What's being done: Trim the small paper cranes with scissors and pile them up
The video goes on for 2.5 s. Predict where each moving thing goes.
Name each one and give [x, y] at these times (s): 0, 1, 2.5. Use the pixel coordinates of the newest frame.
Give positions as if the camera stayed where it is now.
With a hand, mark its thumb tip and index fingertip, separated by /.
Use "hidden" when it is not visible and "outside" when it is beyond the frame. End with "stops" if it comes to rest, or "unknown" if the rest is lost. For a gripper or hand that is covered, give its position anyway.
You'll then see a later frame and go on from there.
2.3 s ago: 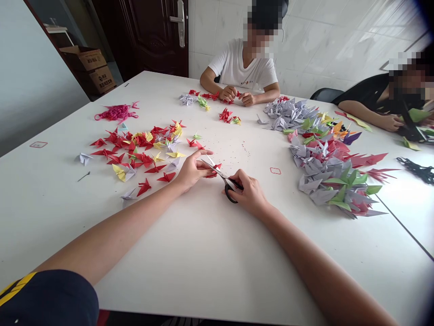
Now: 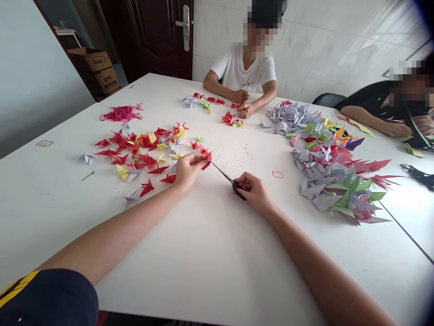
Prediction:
black-handled scissors: [231, 180] [231, 181] [240, 172]
right hand: [234, 190]/[237, 186] [235, 192]/[236, 188] [244, 181]/[244, 176]

